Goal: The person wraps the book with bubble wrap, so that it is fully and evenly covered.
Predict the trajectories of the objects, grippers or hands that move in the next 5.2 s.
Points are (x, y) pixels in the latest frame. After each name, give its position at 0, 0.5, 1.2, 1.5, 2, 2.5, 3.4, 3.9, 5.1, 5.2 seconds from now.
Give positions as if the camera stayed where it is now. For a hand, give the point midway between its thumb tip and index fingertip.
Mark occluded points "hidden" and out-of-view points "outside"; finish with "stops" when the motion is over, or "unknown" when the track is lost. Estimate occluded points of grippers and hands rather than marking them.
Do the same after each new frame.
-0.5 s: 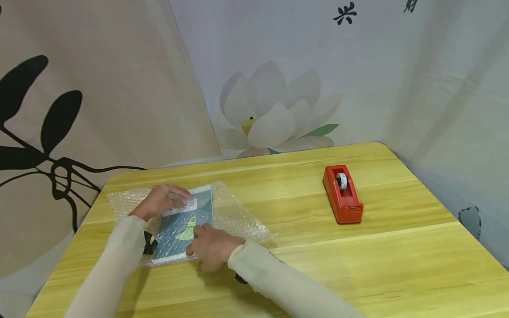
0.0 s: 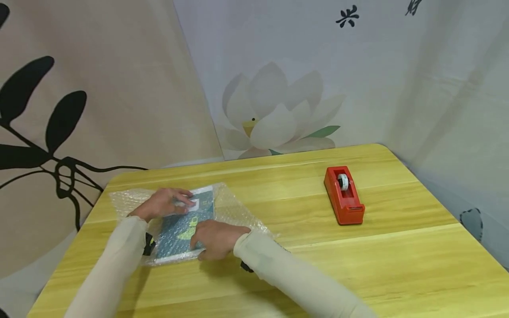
left hand: (188, 209) (187, 210) (187, 209) (177, 200) (124, 196) (125, 207) (158, 187) (187, 195) (179, 211) (181, 215)
right hand: (191, 256) (193, 235) stops

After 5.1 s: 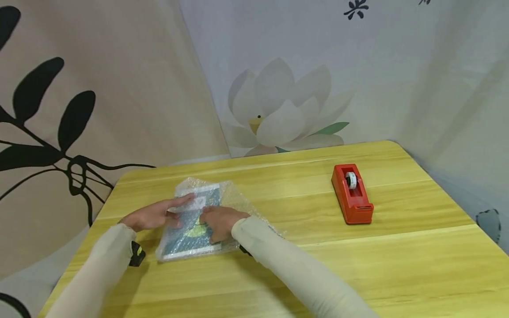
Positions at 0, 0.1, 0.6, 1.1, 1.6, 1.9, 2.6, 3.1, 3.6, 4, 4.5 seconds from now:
left hand: (185, 209) (187, 212) (188, 216) (189, 216) (188, 217) (188, 217) (188, 217) (189, 218) (186, 215) (183, 214) (186, 219)
right hand: (200, 233) (200, 233) (206, 217) (244, 204) (261, 214) (256, 219) (234, 221) (219, 222) (200, 236) (197, 245) (193, 251)

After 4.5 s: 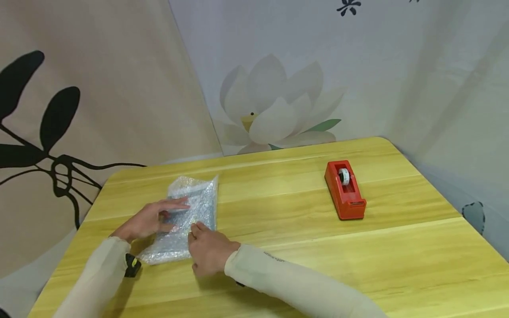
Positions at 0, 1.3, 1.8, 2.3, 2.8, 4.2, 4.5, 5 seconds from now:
left hand: (179, 219) (176, 224) (175, 230) (177, 231) (177, 236) stops
right hand: (187, 251) (188, 264) (188, 263) (189, 256) (185, 251) (268, 203) (285, 198) (313, 194)

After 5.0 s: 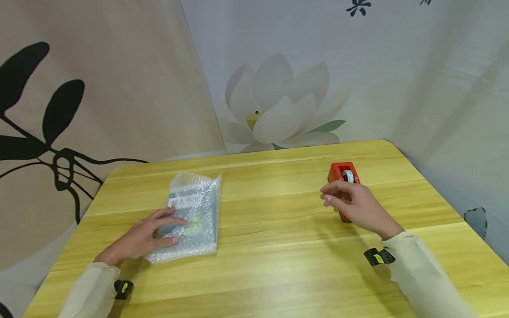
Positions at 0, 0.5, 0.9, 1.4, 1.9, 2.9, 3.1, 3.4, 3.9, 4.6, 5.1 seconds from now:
strip of clear tape: hidden hidden hidden (356, 196) (355, 197) (351, 164) (353, 161) (363, 180) (358, 203) stops
right hand: (317, 196) (346, 194) (357, 194) (353, 201) (352, 199) (349, 154) (352, 152) (363, 180) (360, 213) (358, 212) (355, 214)

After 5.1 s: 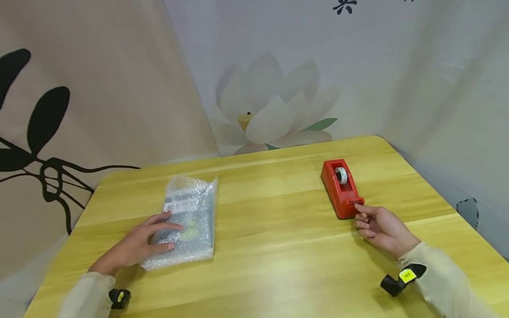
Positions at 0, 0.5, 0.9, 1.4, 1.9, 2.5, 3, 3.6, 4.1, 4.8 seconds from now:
strip of clear tape: (352, 202) (336, 213) (314, 215) (291, 212) (266, 209) (240, 209) (222, 206) (210, 208) (195, 211) (192, 210)
right hand: (352, 209) (331, 219) (314, 220) (290, 218) (264, 215) (238, 213) (221, 211) (207, 212) (193, 214) (191, 213)

